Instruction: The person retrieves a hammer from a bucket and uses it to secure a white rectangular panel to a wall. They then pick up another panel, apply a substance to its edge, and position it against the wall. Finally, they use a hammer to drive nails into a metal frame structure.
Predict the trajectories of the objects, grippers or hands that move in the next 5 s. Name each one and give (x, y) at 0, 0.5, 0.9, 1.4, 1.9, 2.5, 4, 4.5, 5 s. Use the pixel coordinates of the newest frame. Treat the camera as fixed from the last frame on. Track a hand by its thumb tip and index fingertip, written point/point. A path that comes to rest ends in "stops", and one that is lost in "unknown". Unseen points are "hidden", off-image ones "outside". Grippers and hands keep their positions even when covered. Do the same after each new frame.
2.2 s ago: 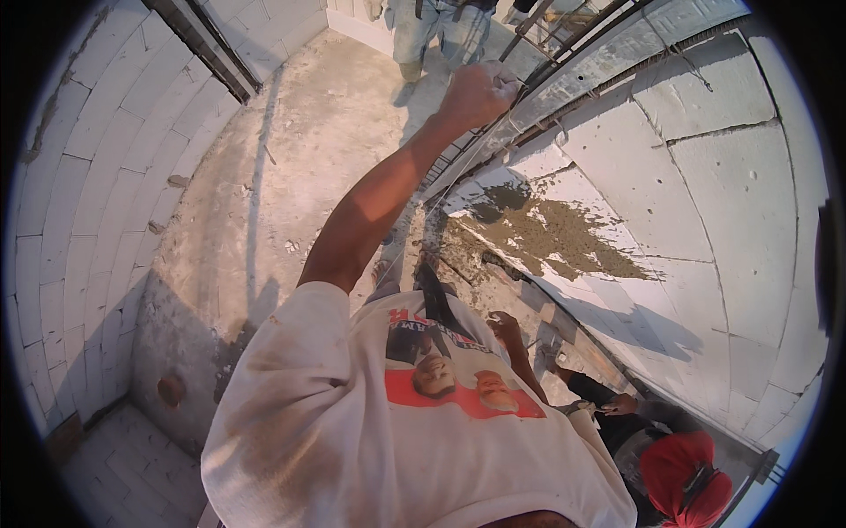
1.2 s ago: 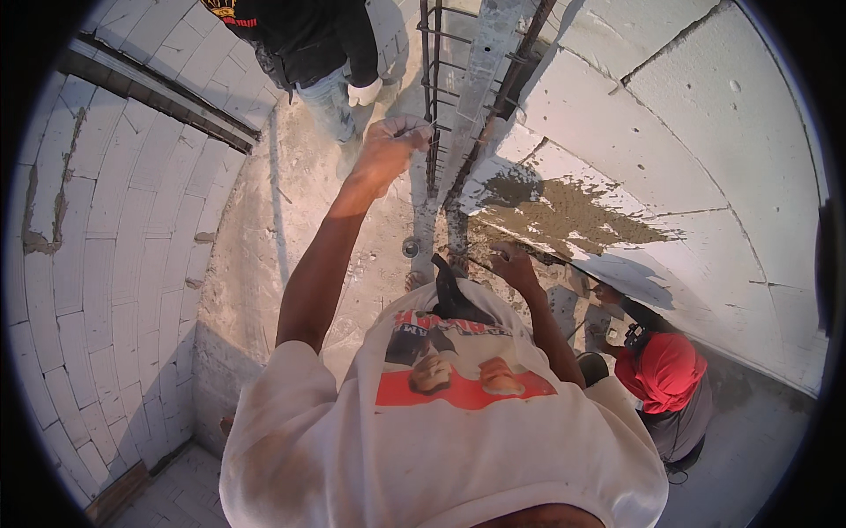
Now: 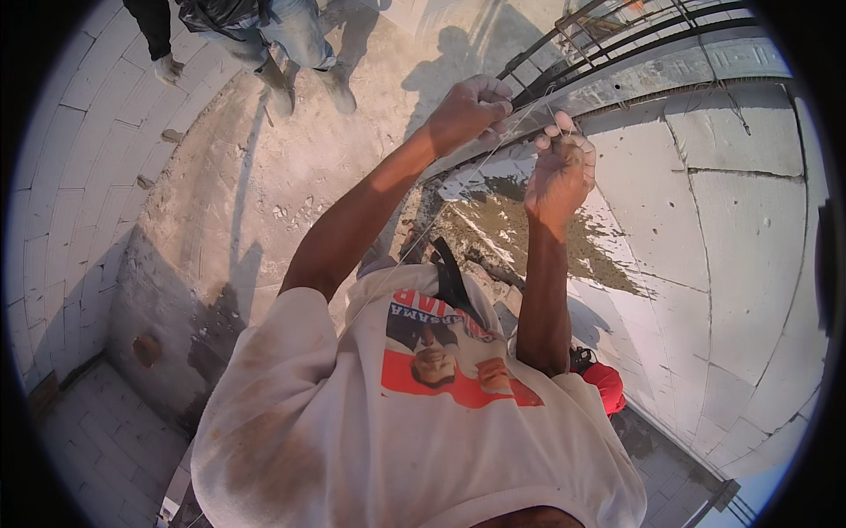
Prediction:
thin white string line: (502, 145) (510, 127) (528, 127) (437, 59) outside (539, 86) outside outside outside
left hand: (511, 106)/(508, 97) (547, 91)/(534, 99) (522, 119)/(517, 130) (501, 10)/(518, 30) outside (640, 170)/(579, 52) unknown
right hand: (568, 137)/(568, 136) (504, 162)/(484, 142) (558, 230)/(544, 206) (559, 213)/(573, 196) (540, 111)/(547, 86) (593, 105)/(562, 56) (735, 115)/(746, 96) (726, 144)/(738, 129) (718, 147)/(731, 133)

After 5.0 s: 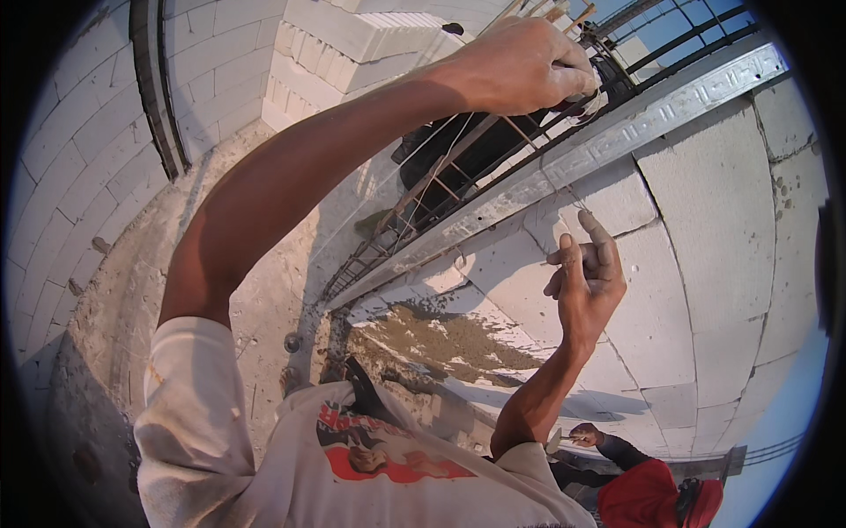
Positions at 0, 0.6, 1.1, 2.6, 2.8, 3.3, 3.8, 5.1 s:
thin white string line: (449, 148) (586, 105) (538, 151) (350, 211) (348, 212) (336, 242) (316, 261) (348, 234)
left hand: (585, 85)/(580, 81) (582, 85)/(579, 81) (587, 112)/(577, 97) (585, 113)/(566, 99) (584, 111)/(565, 99) (582, 112)/(560, 104) (573, 108)/(552, 106) (569, 101)/(551, 103)
right hand: (568, 238)/(582, 218) (565, 243)/(577, 227) (618, 215)/(624, 202) (589, 158)/(585, 143) (585, 156)/(582, 143) (575, 157)/(584, 140) (578, 155)/(579, 146) (568, 163)/(577, 127)

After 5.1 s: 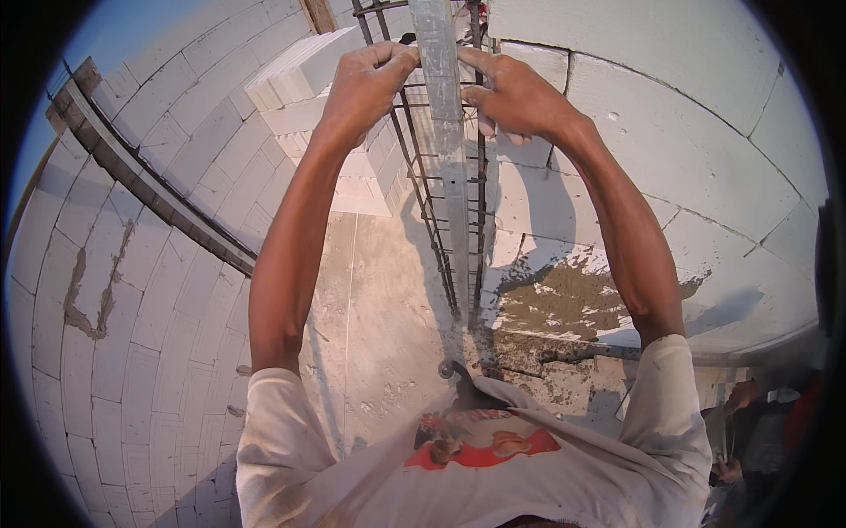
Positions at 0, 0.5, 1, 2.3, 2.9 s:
thin white string line: (353, 257) (436, 112) (434, 111) (566, 205) (516, 255)
left hand: (417, 54)/(417, 65) (438, 48)/(441, 55) (427, 54)/(437, 47) (486, 156)/(494, 118) (534, 308)/(534, 295)
right hand: (464, 91)/(458, 58) (486, 83)/(477, 81) (487, 77)/(496, 78) (596, 322)/(612, 288) (591, 270)/(587, 222)

